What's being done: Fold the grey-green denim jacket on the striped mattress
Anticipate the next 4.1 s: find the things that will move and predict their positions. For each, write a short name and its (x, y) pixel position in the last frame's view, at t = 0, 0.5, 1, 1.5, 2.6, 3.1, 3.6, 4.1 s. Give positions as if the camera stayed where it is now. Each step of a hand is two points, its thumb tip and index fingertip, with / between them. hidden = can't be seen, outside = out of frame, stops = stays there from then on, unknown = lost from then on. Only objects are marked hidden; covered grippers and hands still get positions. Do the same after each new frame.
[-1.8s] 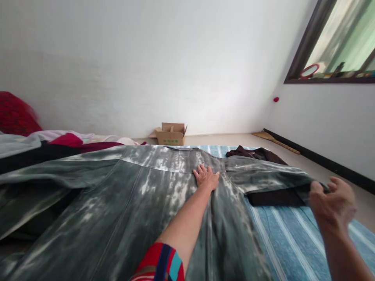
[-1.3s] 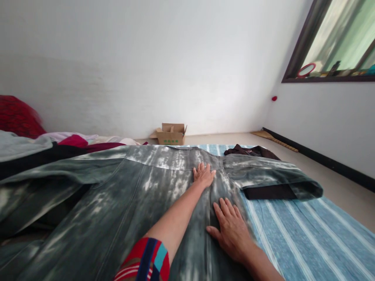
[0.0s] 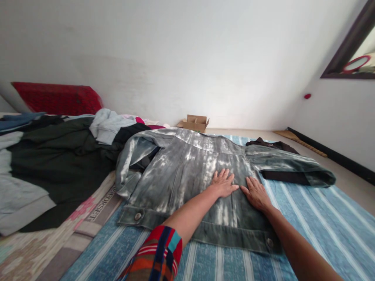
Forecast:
grey-green denim jacket: (200, 172) (200, 172) (200, 172) (200, 172) (200, 169) (200, 168) (202, 182) (203, 182)
left hand: (239, 186)/(233, 175) (232, 197)/(228, 183) (228, 201)/(226, 187) (188, 249)/(202, 222) unknown
right hand: (242, 188)/(246, 179) (242, 187)/(247, 179) (244, 187)/(247, 179) (251, 192)/(253, 186) (260, 236)/(248, 224) (277, 235)/(257, 223) (292, 271)/(263, 252) outside/(250, 267)

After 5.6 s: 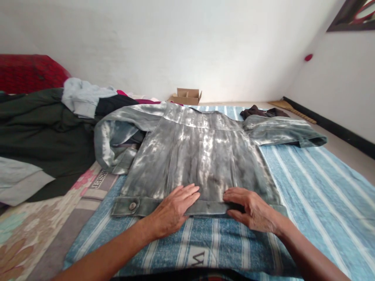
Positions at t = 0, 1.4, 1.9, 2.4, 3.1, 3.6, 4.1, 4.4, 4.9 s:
left hand: (184, 213)/(201, 196) (199, 173)/(202, 165) (203, 132)/(200, 126) (206, 127)/(200, 123) (199, 120)/(195, 117) (196, 120)/(192, 115) (183, 129)/(180, 123) (183, 128)/(180, 123) (189, 146)/(186, 138)
right hand: (230, 211)/(222, 202) (203, 200)/(200, 184) unknown

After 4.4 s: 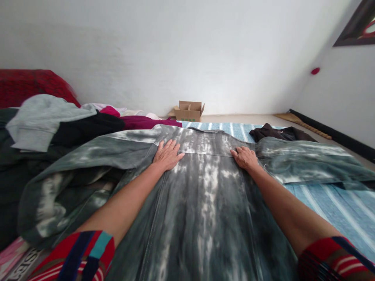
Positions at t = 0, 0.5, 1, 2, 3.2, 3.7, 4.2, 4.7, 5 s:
left hand: (183, 153)/(179, 146) (189, 183)/(186, 169) (204, 201)/(200, 182) (199, 203)/(197, 184) (198, 203)/(197, 183) unknown
right hand: (232, 150)/(236, 152) (223, 188)/(224, 173) (217, 202)/(220, 185) (234, 208)/(230, 198) (240, 204)/(236, 208) (246, 194)/(246, 200) (362, 185)/(331, 185) (265, 180)/(264, 181) (265, 179)/(260, 180)

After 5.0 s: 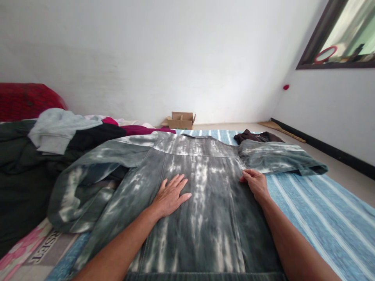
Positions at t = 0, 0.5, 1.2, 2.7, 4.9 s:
right hand: (243, 171)/(241, 174) (215, 167)/(212, 168) (213, 168)/(210, 168) (211, 169)/(214, 169) (208, 168)/(210, 168)

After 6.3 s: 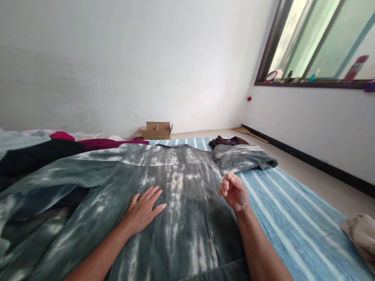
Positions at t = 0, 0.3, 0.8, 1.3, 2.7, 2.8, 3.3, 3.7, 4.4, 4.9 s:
left hand: (164, 205)/(163, 192) (164, 205)/(163, 193) (166, 210)/(164, 196) (165, 209)/(162, 197) (123, 218)/(126, 207) (123, 218)/(127, 208) (123, 210)/(127, 213) (127, 210)/(131, 213) (109, 234)/(107, 244) outside
right hand: (230, 178)/(229, 180) (238, 177)/(235, 181) (235, 177)/(229, 178) (214, 193)/(213, 190) (214, 195)/(213, 195) stops

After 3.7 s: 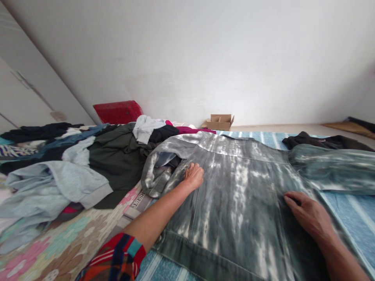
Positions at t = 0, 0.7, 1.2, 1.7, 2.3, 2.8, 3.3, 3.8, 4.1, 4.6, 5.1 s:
left hand: (199, 176)/(202, 179) (192, 187)/(191, 193) (198, 231)/(201, 234) (205, 180)/(208, 185) (209, 182)/(210, 186) (192, 187)/(191, 191) (207, 181)/(206, 187) (208, 178)/(207, 183) (209, 178)/(207, 183) (208, 180)/(208, 184) (186, 216)/(186, 221)

